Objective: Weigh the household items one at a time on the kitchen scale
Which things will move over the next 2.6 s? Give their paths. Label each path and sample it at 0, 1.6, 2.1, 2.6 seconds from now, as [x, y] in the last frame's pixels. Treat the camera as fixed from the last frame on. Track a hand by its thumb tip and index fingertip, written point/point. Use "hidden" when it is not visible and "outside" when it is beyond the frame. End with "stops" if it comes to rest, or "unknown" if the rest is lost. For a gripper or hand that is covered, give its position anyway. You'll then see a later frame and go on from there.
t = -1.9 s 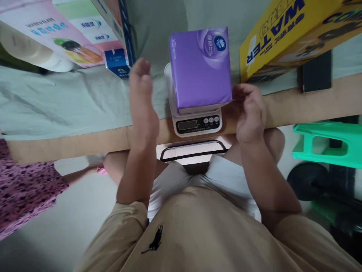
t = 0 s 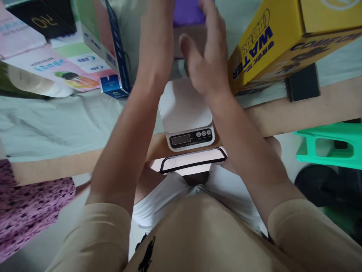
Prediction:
purple tissue pack: [188, 23] [225, 31] stops
right hand: [183, 38]/outside [207, 131]/[212, 109] [210, 130]/[214, 108] [224, 118]/[223, 117]

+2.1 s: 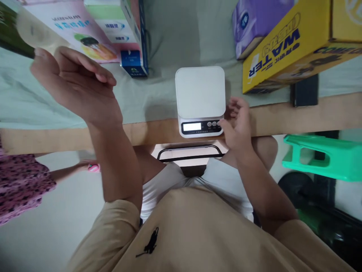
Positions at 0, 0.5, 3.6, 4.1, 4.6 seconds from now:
cream Dove jar: [40, 34] [40, 34] [97, 101] [200, 83] [209, 85]
right hand: [220, 121]/[228, 100] [236, 110]/[235, 110] unknown

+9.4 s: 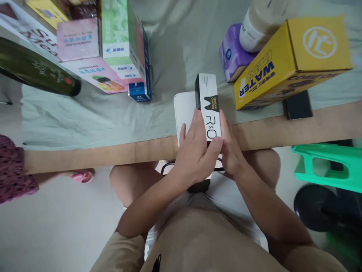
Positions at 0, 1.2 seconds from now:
left hand: [219, 137]/[206, 107] [152, 115]/[143, 135]

